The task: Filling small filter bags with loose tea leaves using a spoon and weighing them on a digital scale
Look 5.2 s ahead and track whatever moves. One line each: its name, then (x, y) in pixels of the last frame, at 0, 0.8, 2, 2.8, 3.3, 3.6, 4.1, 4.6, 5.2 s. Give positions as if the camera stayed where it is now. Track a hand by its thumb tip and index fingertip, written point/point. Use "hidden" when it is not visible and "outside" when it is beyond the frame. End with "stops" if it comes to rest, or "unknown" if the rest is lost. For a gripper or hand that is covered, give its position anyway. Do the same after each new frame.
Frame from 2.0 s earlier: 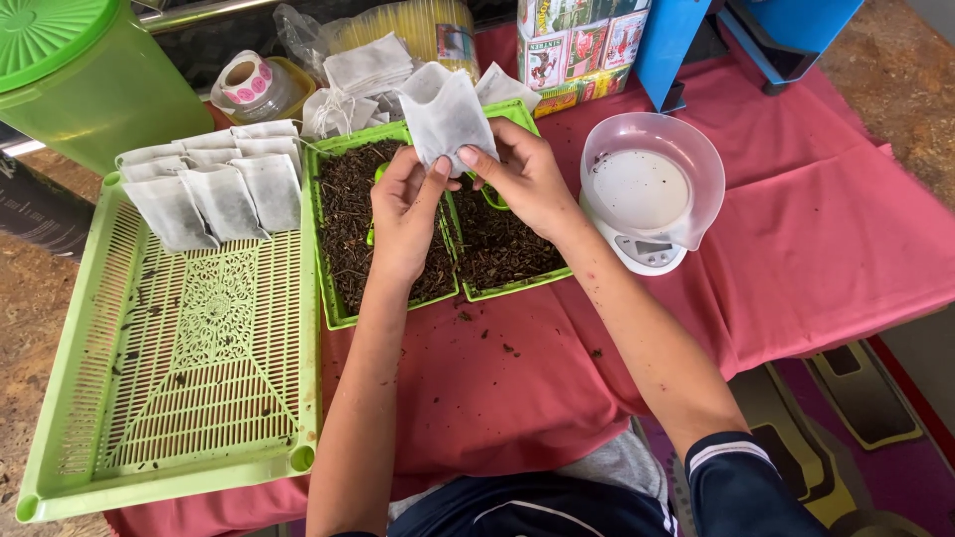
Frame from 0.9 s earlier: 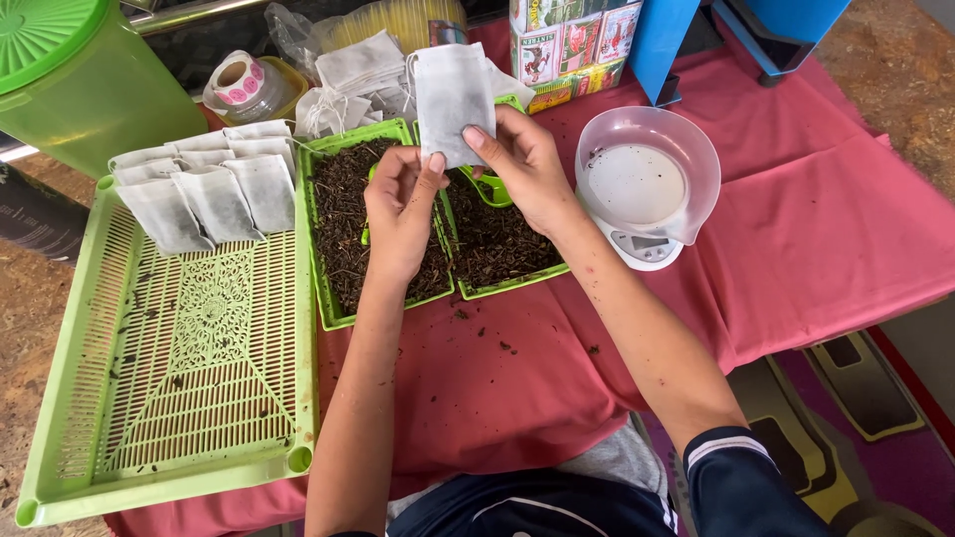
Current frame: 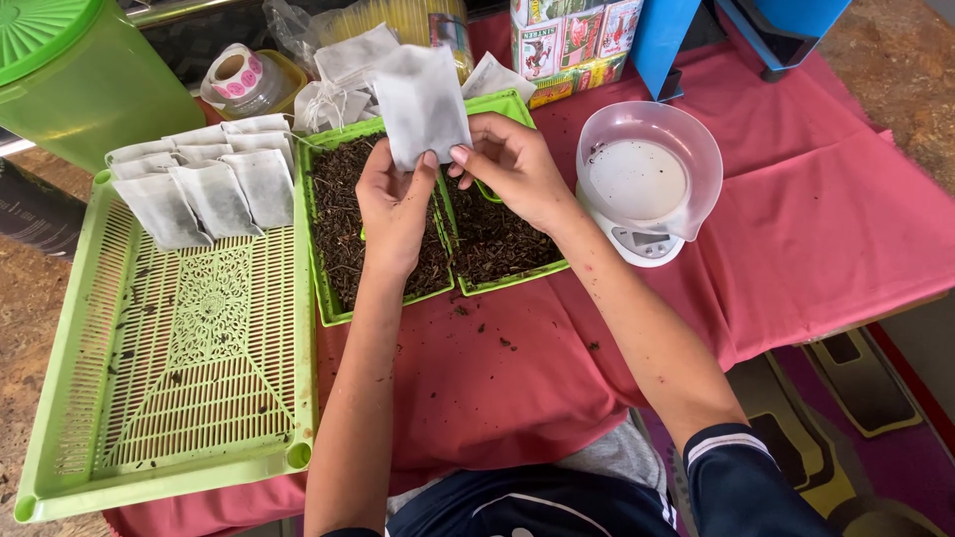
filled white tea filter bag: (422, 109) (432, 116) (425, 117) (438, 131) (429, 128) (433, 122) (439, 162) (442, 139) (446, 138)
left hand: (430, 152)/(424, 145) (438, 155)/(433, 147) (433, 150)/(439, 147) (431, 151)/(432, 143) (411, 148)/(415, 138) (422, 154)/(424, 145) (423, 167)/(424, 140) (422, 159)/(421, 143) (433, 158)/(426, 157)

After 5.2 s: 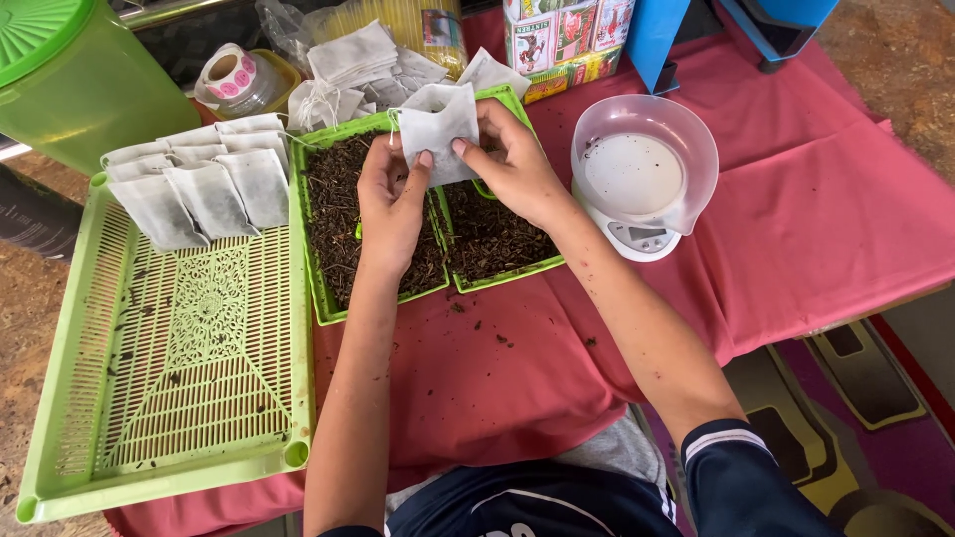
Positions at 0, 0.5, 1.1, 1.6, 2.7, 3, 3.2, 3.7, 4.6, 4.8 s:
filled white tea filter bag: (439, 134) (414, 113) (150, 299) (260, 198) (220, 220) (226, 209) stops
left hand: (427, 155)/(420, 154) (403, 142)/(395, 138) (134, 324)/(112, 311) (250, 213)/(243, 212) (258, 232)/(251, 251) (281, 239)/(280, 233) (259, 231)/(265, 240) (305, 228)/(284, 147) (382, 24)/(460, 62) (315, 19)/(432, 72)
right hand: (455, 144)/(455, 127) (467, 136)/(457, 120) (466, 133)/(458, 123) (473, 134)/(465, 124) (252, 234)/(188, 204) (236, 196)/(175, 145) (228, 144)/(173, 85) (266, 169)/(218, 149) (370, 40)/(323, 75) (349, 86)/(307, 101)

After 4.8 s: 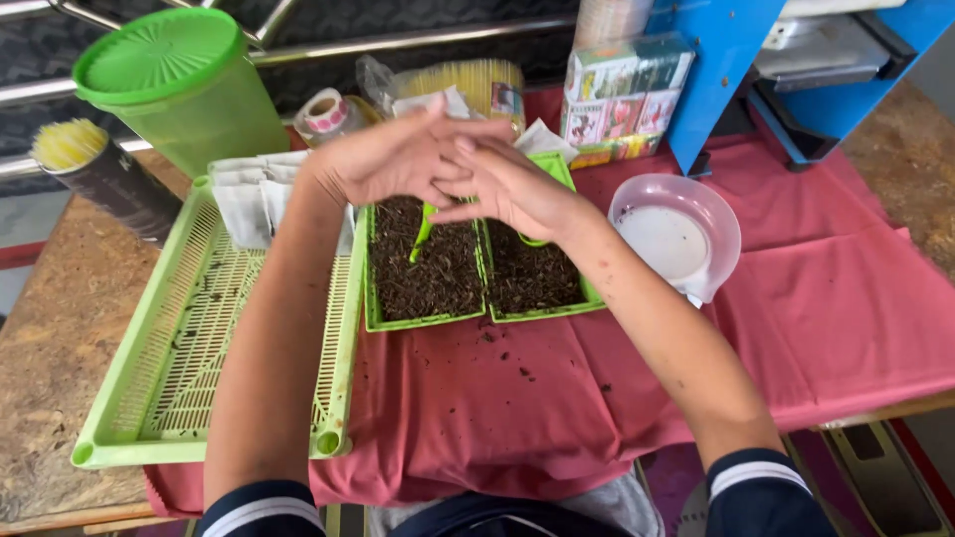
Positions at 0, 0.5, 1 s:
left hand: (451, 91)/(515, 135) (362, 149)/(352, 119) (421, 191)/(391, 161)
right hand: (457, 138)/(414, 144) (488, 203)/(482, 153) (509, 166)/(534, 153)

